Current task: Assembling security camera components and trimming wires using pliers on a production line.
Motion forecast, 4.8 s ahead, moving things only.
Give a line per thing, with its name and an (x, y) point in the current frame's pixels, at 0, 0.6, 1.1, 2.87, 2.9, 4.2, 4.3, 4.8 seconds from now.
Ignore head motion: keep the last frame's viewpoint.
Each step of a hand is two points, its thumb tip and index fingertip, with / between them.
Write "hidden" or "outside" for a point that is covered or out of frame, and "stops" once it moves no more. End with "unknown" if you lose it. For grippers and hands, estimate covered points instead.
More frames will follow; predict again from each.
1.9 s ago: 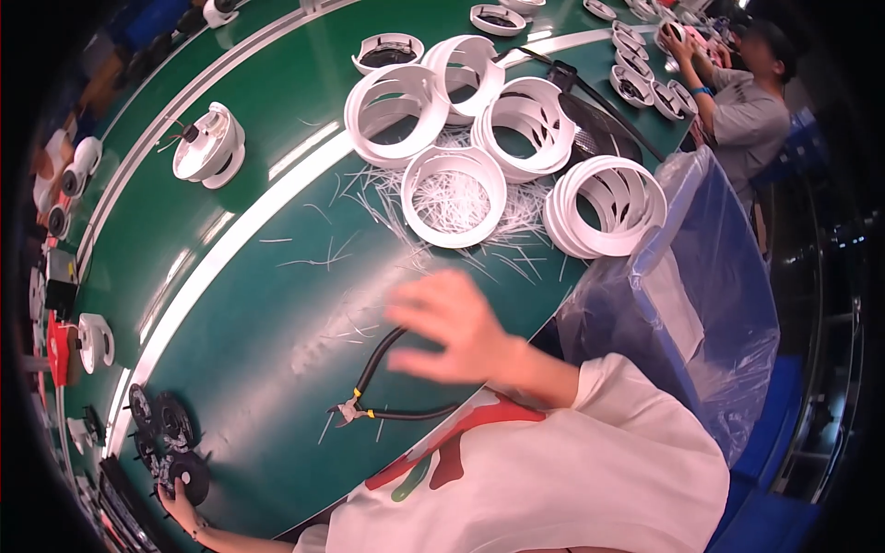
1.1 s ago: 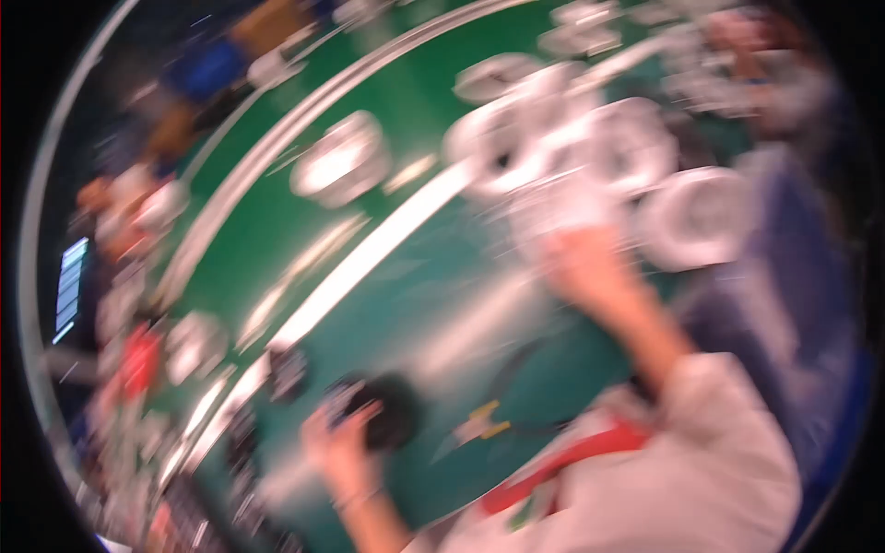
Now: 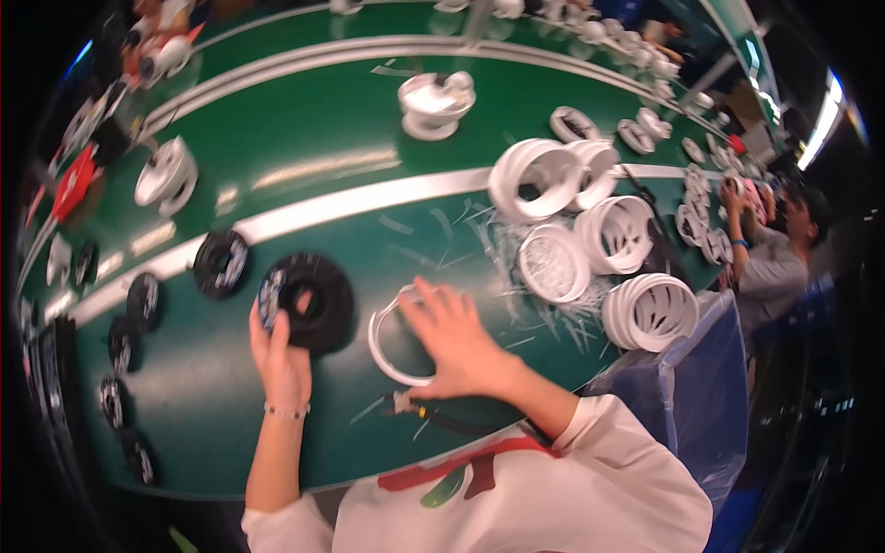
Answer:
black-handled cutting pliers: (426, 408) (426, 408) (426, 408) (426, 408) (426, 408) (514, 303) (501, 285) (482, 261)
black disc with circuit board: (306, 303) (312, 299) (343, 318) (347, 345) (351, 343) (425, 128) stops
white plastic housing ring: (418, 335) (410, 284) (375, 305) (349, 348) (353, 346) (429, 128) stops
white camera body with wires: (166, 176) (166, 176) (166, 176) (166, 176) (166, 176) (343, 145) (367, 184) (412, 245)
left hand: (276, 313)/(266, 287) (300, 320)/(276, 287) (306, 322)/(319, 293) (294, 339)/(337, 291) (301, 338)/(338, 289) (329, 193)/(331, 160) (346, 237)/(350, 199) (372, 295)/(374, 248)
right hand: (416, 392)/(405, 296) (404, 342)/(435, 242) (379, 355)/(415, 248) (348, 403)/(384, 278) (348, 402)/(391, 278) (555, 328)/(485, 319) (549, 301)/(474, 305) (518, 270)/(464, 285)

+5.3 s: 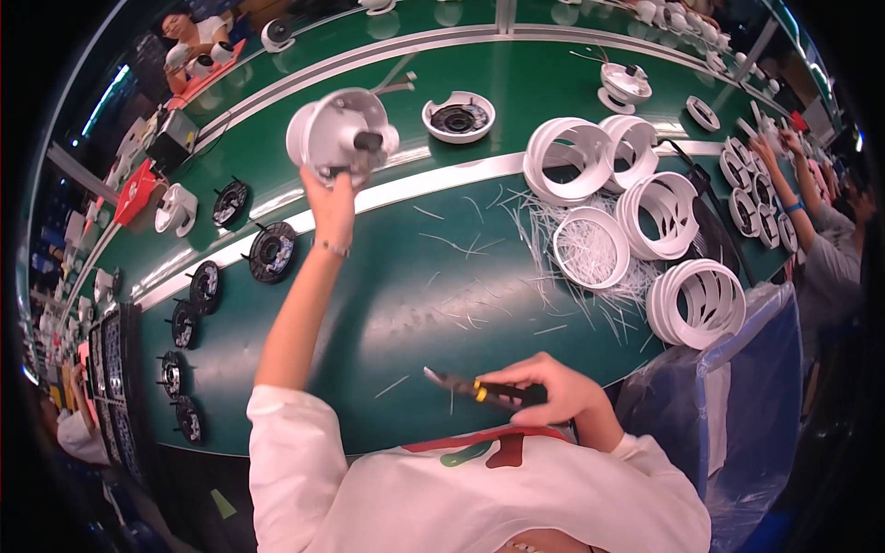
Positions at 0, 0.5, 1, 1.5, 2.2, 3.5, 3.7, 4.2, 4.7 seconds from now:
black-handled cutting pliers: (487, 391) (446, 382) stops
white camera body with wires: (339, 135) (367, 115) stops
black disc with circuit board: (231, 203) (231, 203) (257, 191) (327, 173) (357, 259) (378, 309) (390, 287) (365, 163) (379, 131)
white plastic housing ring: (590, 247) (590, 247) (599, 247) (468, 323) (434, 311) (383, 309) (394, 285) (370, 165) (379, 131)
white camera body with wires: (176, 209) (176, 209) (176, 209) (176, 209) (176, 209) (176, 209) (176, 209) (176, 209) (276, 139)
left hand: (345, 175)/(328, 149) (320, 137)/(333, 157) (241, 185)/(226, 189) (289, 190)/(287, 181) (357, 260)/(353, 249) (333, 257)/(404, 253) (370, 282)/(407, 255) (342, 154)/(364, 151) (263, 151)/(277, 149)
right hand: (518, 419)/(482, 380) (479, 401)/(478, 368) (573, 286)/(578, 279) (434, 377)/(443, 365) (455, 363)/(432, 268) (408, 359)/(406, 244) (392, 341)/(438, 227) (422, 311)/(465, 230) (462, 422)/(434, 354)

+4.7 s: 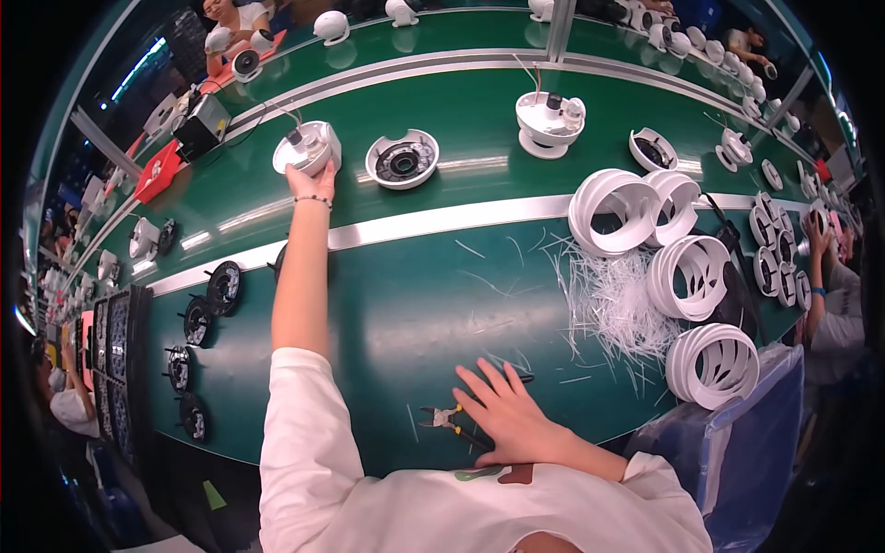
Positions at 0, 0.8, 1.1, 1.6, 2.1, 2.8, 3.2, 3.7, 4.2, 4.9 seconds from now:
black-handled cutting pliers: (462, 420) (523, 330) (517, 324) (550, 370) (557, 417) (466, 399) stops
white camera body with wires: (307, 149) (428, 275) (457, 303) (445, 262) (370, 197) (393, 155) stops
black disc with circuit board: (282, 263) (282, 263) (282, 263) (282, 263) (282, 263) (282, 263) (298, 265) (330, 251) (379, 241) (455, 297)
white plastic housing ring: (618, 212) (618, 212) (618, 212) (618, 212) (618, 212) (618, 212) (616, 208) (473, 374) (467, 384) (466, 302)
left hand: (290, 157)/(304, 156) (394, 299)/(392, 252) (411, 326)/(407, 267) (410, 295)/(396, 238) (364, 235)/(297, 211) (335, 174)/(335, 173) (286, 254)/(273, 230) (310, 236)/(308, 214) (354, 229)/(353, 202) (393, 246)/(468, 250)
right hand: (477, 459)/(457, 392) (570, 352)/(512, 333) (566, 333)/(501, 329) (599, 389)/(528, 369) (606, 431)/(531, 419) (519, 358)/(538, 324) (589, 195)/(598, 201) (473, 427)/(470, 419) (462, 429)/(471, 332) (452, 365)/(528, 240)

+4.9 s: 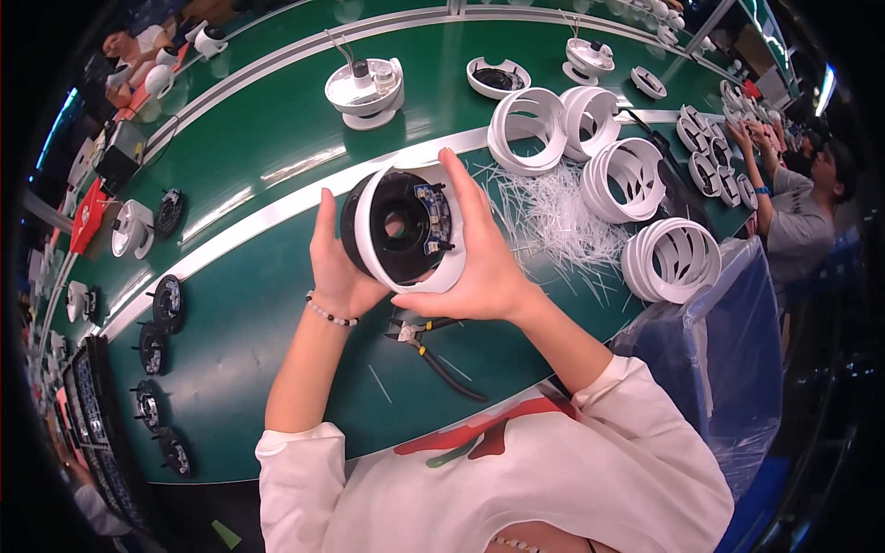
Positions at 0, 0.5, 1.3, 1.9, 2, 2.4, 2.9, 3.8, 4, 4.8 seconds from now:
black disc with circuit board: (396, 225) (401, 227) (397, 228) (404, 222) (406, 221) (334, 151) (372, 112) stops
white plastic housing ring: (408, 227) (412, 230) (396, 228) (404, 222) (405, 222) (332, 149) (372, 112) stops
black disc with circuit board: (169, 213) (169, 213) (169, 213) (169, 213) (169, 213) (169, 213) (224, 168) (341, 223) (340, 236) (392, 208)
white plastic housing ring: (528, 130) (528, 130) (528, 130) (528, 130) (528, 130) (528, 130) (522, 126) (418, 322) (432, 288) (459, 195)
left hand: (326, 189)/(401, 180) (343, 198)/(400, 174) (343, 227)/(393, 184) (352, 219)/(390, 183) (355, 215)/(393, 179) (298, 149)/(319, 136) (251, 128)/(244, 117) (332, 218)/(311, 172) (335, 229)/(312, 184) (381, 221)/(391, 190)
right hand: (407, 295)/(457, 151) (413, 297)/(438, 161) (389, 302)/(447, 154) (382, 290)/(448, 161) (378, 286)/(448, 163) (469, 180)/(494, 122) (516, 155)/(521, 156) (437, 364)/(405, 278) (453, 342)/(437, 225) (451, 237)/(492, 163)

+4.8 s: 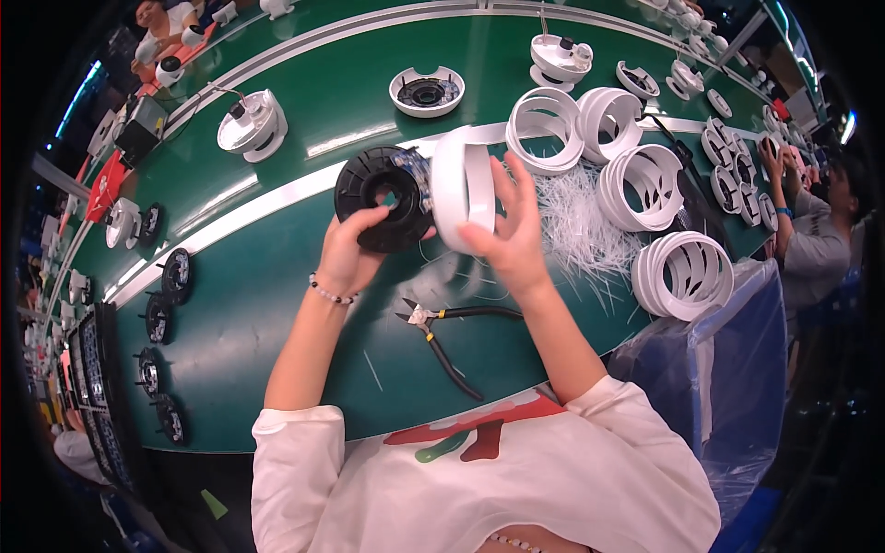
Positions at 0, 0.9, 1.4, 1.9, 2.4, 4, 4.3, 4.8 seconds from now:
black-handled cutting pliers: (441, 328) (441, 328) (441, 328) (441, 328) (441, 328) (550, 225) (517, 220) (529, 231)
black disc with circuit board: (384, 199) (406, 224) (411, 226) (414, 222) (400, 217) (440, 78) stops
white plastic housing ring: (463, 189) (410, 224) (411, 228) (413, 224) (398, 214) (440, 77) stops
white camera body with wires: (252, 124) (252, 124) (252, 124) (252, 124) (252, 124) (460, 138) (458, 184) (465, 187)
left hand: (384, 211)/(398, 180) (338, 179)/(413, 178) (364, 193)/(418, 183) (368, 207)/(418, 185) (354, 195)/(391, 178) (422, 176)/(432, 147) (413, 230)/(414, 183) (413, 234)/(415, 179)
right hand: (451, 232)/(502, 159) (399, 290)/(451, 159) (396, 295)/(461, 170) (406, 294)/(449, 159) (397, 274)/(426, 169) (581, 257)/(523, 238) (551, 236)/(493, 236) (566, 245)/(504, 248)

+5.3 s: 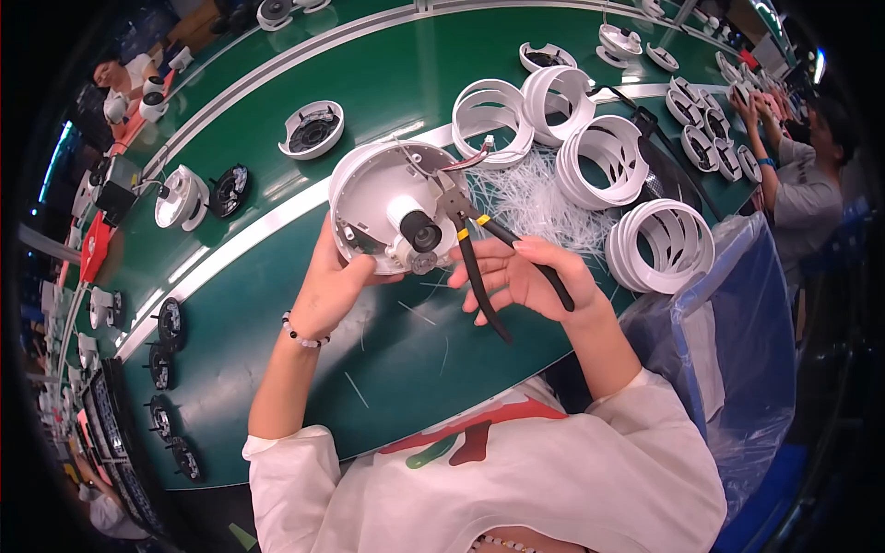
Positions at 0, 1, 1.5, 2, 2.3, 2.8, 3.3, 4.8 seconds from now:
black-handled cutting pliers: (477, 235) (448, 327) (429, 331) stops
white camera body with wires: (397, 206) (406, 54) (433, 50) stops
black disc with circuit board: (231, 191) (231, 191) (231, 191) (273, 147) (242, 209) (210, 299) (251, 282) (287, 290)
white plastic housing ring: (492, 122) (492, 122) (492, 122) (491, 125) (397, 163) (361, 288) (342, 246) (311, 284)
left hand: (373, 256)/(368, 201) (407, 77)/(421, 77) (311, 99)/(311, 98) (282, 161)/(260, 155) (305, 183)/(294, 176) (259, 294)/(238, 294) (277, 302)/(248, 291) (248, 284)/(298, 248)
right hand: (515, 241)/(459, 253) (466, 358)/(444, 344) (442, 354)/(437, 295) (484, 93)/(473, 81) (393, 219)/(385, 211) (370, 336)/(314, 260) (333, 301)/(330, 205) (323, 339)/(292, 231)

